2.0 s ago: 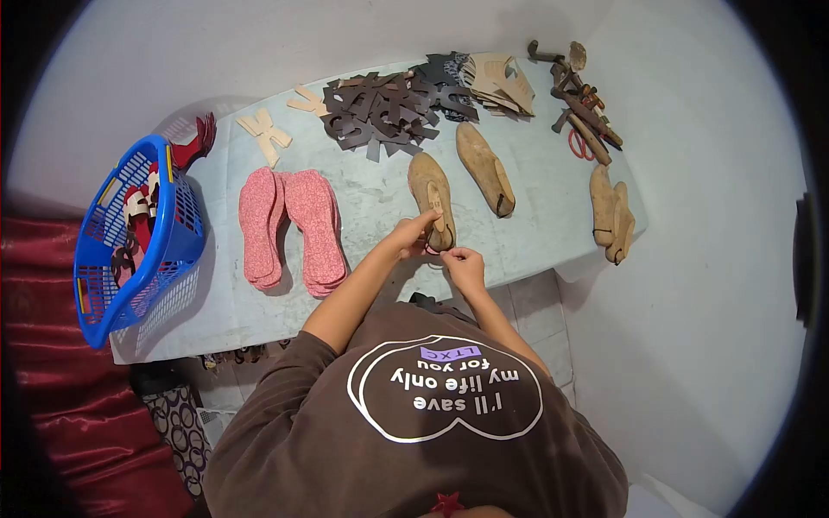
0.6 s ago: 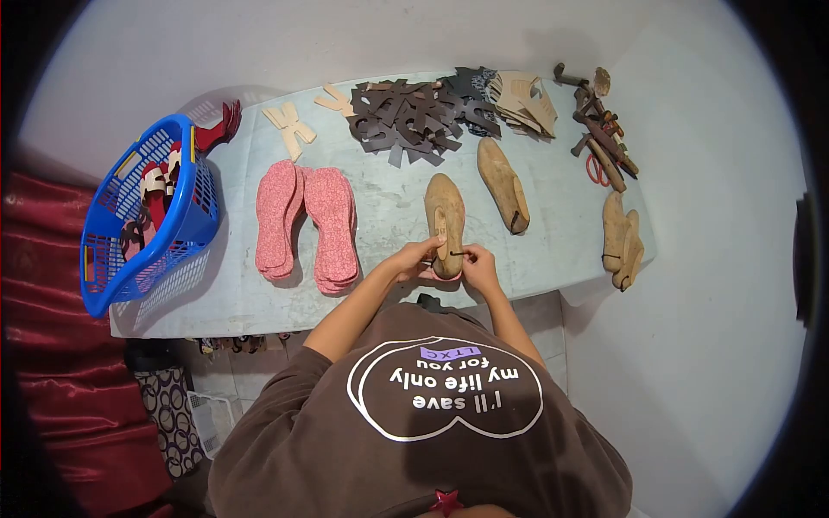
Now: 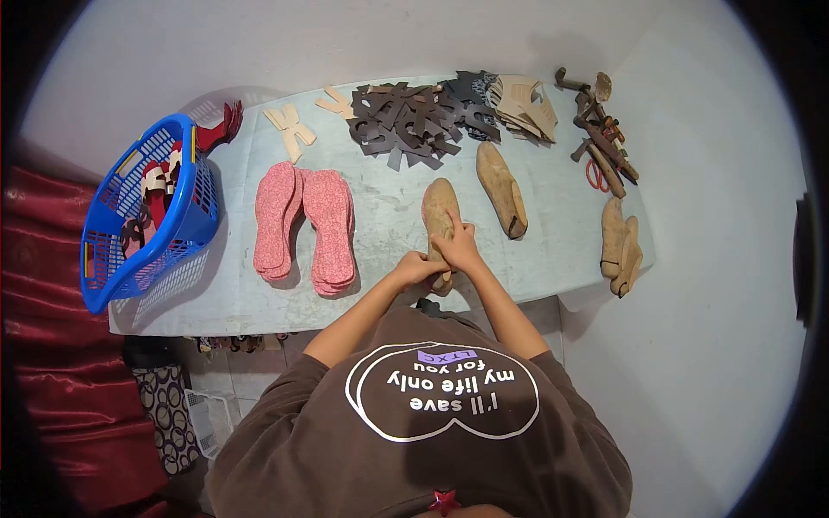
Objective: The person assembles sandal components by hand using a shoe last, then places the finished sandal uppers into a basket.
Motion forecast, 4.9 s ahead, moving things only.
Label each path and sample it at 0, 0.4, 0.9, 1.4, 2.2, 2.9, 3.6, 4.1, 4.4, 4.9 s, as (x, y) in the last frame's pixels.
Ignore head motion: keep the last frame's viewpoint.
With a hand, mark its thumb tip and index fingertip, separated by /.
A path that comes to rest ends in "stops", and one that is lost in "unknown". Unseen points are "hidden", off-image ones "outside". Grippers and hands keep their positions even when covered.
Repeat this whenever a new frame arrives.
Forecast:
dark brown H-shaped sandal strap: hidden hidden hidden hidden (435, 112) (431, 208) (442, 241) (445, 207) stops
left hand: (449, 268)/(439, 271) (438, 259)/(427, 227) (457, 227)/(458, 212) (451, 232)/(449, 232) (453, 232)/(450, 229) (425, 200)/(427, 208) (436, 243)/(434, 235) (419, 187)/(415, 192) (417, 192)/(406, 191) (443, 207)/(426, 192)
right hand: (434, 237)/(451, 209) (431, 244)/(449, 212) (448, 192)/(454, 187) (410, 124)/(426, 117) (460, 117)/(460, 113) (435, 237)/(443, 215) (460, 216)/(469, 208) (474, 188)/(483, 185) (466, 193)/(473, 189) (440, 197)/(448, 191)

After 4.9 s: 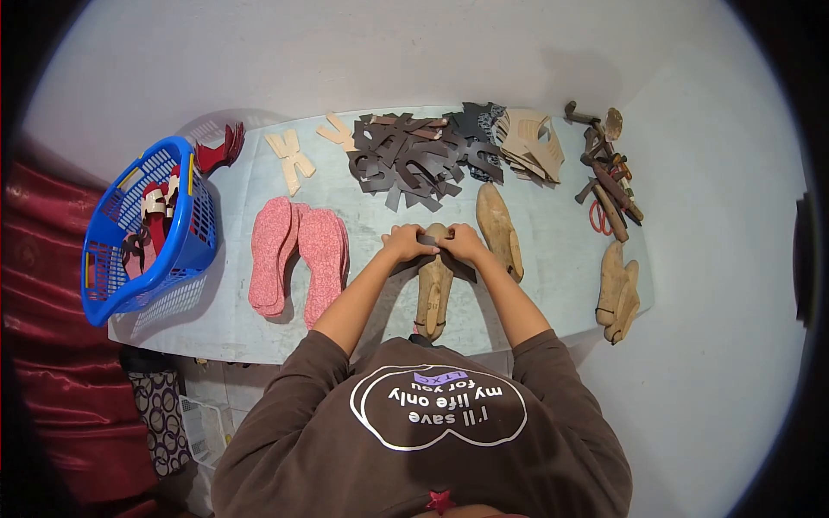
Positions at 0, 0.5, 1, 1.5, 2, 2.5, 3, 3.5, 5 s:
wooden shoe last: (434, 280) (434, 281) (439, 288) (439, 303) (442, 312) stops
dark brown H-shaped sandal strap: (435, 250) (434, 255) (439, 267) (436, 280) (441, 288) stops
left hand: (438, 255)/(422, 236) (435, 257)/(422, 231) (445, 270)/(433, 234) (424, 264)/(420, 241) (407, 255)/(410, 255) (402, 250)/(404, 254) (402, 244)/(404, 250) (395, 245)/(404, 253) (439, 268)/(445, 263)
right hand: (437, 242)/(446, 234) (436, 246)/(442, 239) (446, 258)/(454, 239) (445, 274)/(452, 251) (452, 286)/(460, 260) (451, 288)/(461, 259) (449, 287)/(458, 255) (449, 285)/(460, 256) (441, 288)/(450, 261)

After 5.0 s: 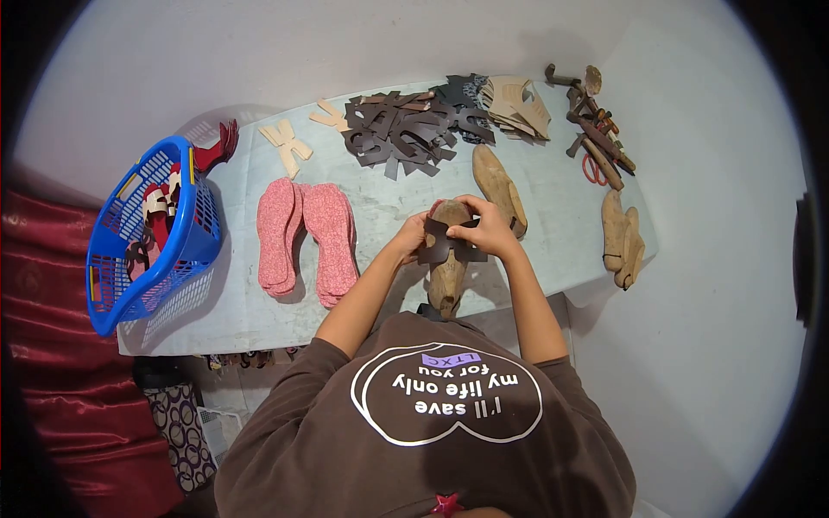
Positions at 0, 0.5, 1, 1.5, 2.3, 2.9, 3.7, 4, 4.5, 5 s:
left hand: (445, 220)/(450, 216) (433, 214)/(437, 207) (450, 239)/(449, 217) stops
right hand: (450, 233)/(455, 208) (453, 230)/(460, 204) (468, 223)/(473, 202) (483, 219)/(482, 217) (466, 216)/(459, 219) (459, 228)/(459, 226) (456, 231)/(455, 230) (464, 227)/(464, 216) (472, 244)/(464, 246) (464, 241)/(456, 238)

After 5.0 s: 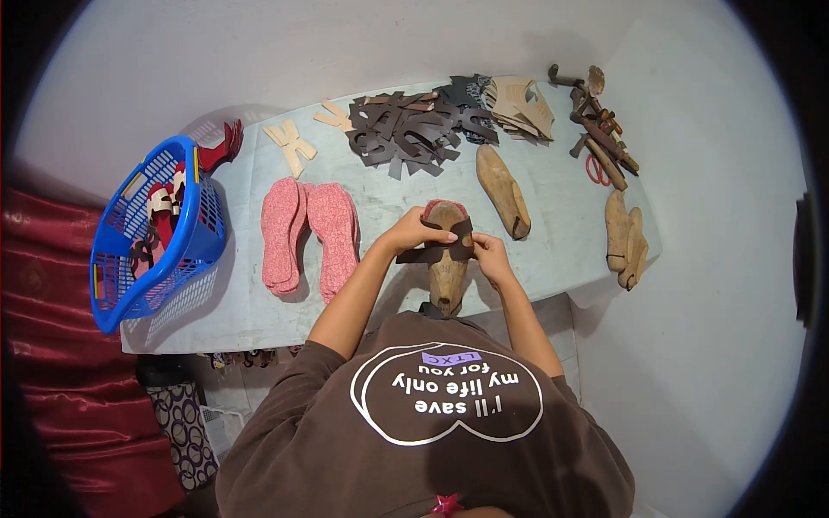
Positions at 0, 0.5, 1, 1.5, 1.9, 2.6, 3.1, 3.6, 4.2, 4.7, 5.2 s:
pink patterned insole: (433, 205) (444, 205) (441, 203) (445, 202) (455, 203) (453, 204) (447, 203) (432, 200) stops
left hand: (452, 240)/(453, 224) (457, 246)/(453, 206) (444, 249)/(437, 216) (443, 245)/(440, 217) (415, 244)/(416, 239) (442, 241)/(447, 236) (458, 243)/(452, 221) (447, 239)/(444, 222) stops
right hand: (467, 241)/(460, 238) (464, 237)/(461, 219) (465, 232)/(458, 225) (469, 233)/(461, 223) (476, 234)/(469, 226) (475, 236)/(467, 226) (469, 234)/(460, 221) (455, 227)/(461, 198) (455, 216)/(445, 213) (458, 217)/(454, 216) (467, 213)/(462, 213)

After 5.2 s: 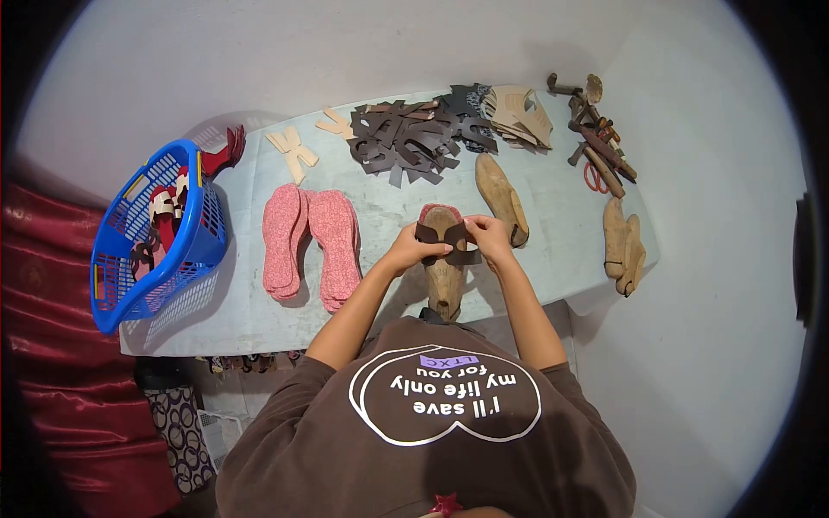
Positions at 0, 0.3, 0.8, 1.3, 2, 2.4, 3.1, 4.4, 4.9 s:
wooden shoe last: (443, 264) (443, 263) (443, 264) (442, 263) (447, 265) (445, 265) (424, 256) (418, 238) (444, 251)
pink patterned insole: (430, 207) (430, 207) (430, 209) (425, 208) (434, 209) (431, 209) (387, 209) (370, 206) (388, 219)
dark brown H-shaped sandal strap: (442, 243) (442, 243) (441, 244) (441, 245) (446, 245) (443, 245) (411, 229) (397, 217) (377, 202)
left hand: (449, 249)/(445, 233) (448, 249)/(445, 233) (446, 250)/(448, 236) (443, 246)/(444, 237) (450, 246)/(453, 235) (448, 246)/(451, 235) (413, 225)/(413, 220) (397, 206)/(404, 208) (374, 190)/(373, 197)
right hand: (466, 221)/(461, 220) (463, 221)/(460, 223) (458, 226)/(458, 225) (479, 245)/(477, 244) (466, 244)/(458, 244) (472, 243)/(461, 246) (462, 261)/(459, 257) (439, 279)/(453, 245) (471, 293)/(476, 257)

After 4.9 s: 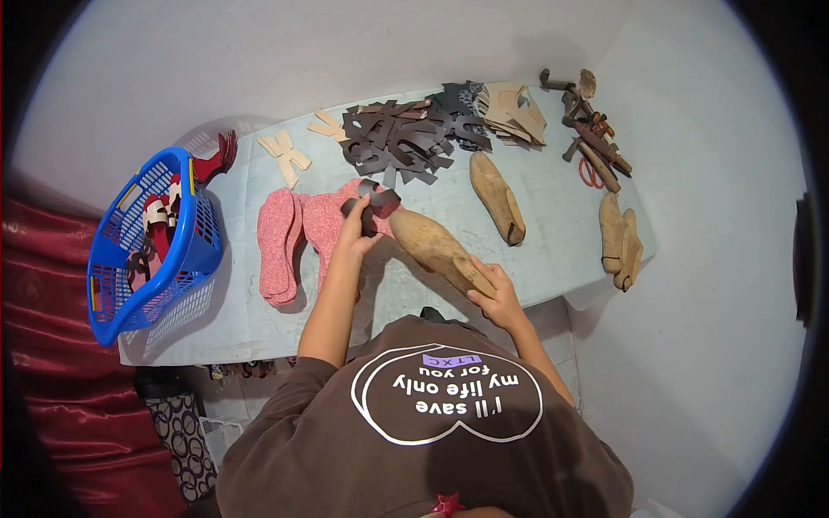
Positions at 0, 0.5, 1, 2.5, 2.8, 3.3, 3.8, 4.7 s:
wooden shoe last: (440, 254) (541, 196) (525, 190) (519, 188) stops
pink patterned insole: (383, 221) (417, 228) (457, 244) (272, 285) (263, 280) (202, 299) (105, 279) (148, 267)
dark brown H-shaped sandal strap: (372, 205) (394, 210) (437, 220) (260, 261) (253, 262) (191, 277) (92, 257) (140, 240)
left hand: (368, 194)/(367, 200) (388, 201)/(388, 205) (434, 216)/(438, 213) (261, 299)/(259, 263) (255, 297)/(253, 265) (193, 309)/(190, 279) (94, 286)/(92, 256) (132, 240)/(136, 248)
right hand: (469, 295)/(473, 258) (543, 217)/(556, 201) (528, 209)/(544, 194) (285, 267)/(270, 239) (278, 267)/(262, 241) (210, 281)/(196, 258) (101, 259)/(95, 243) (144, 245)/(146, 233)

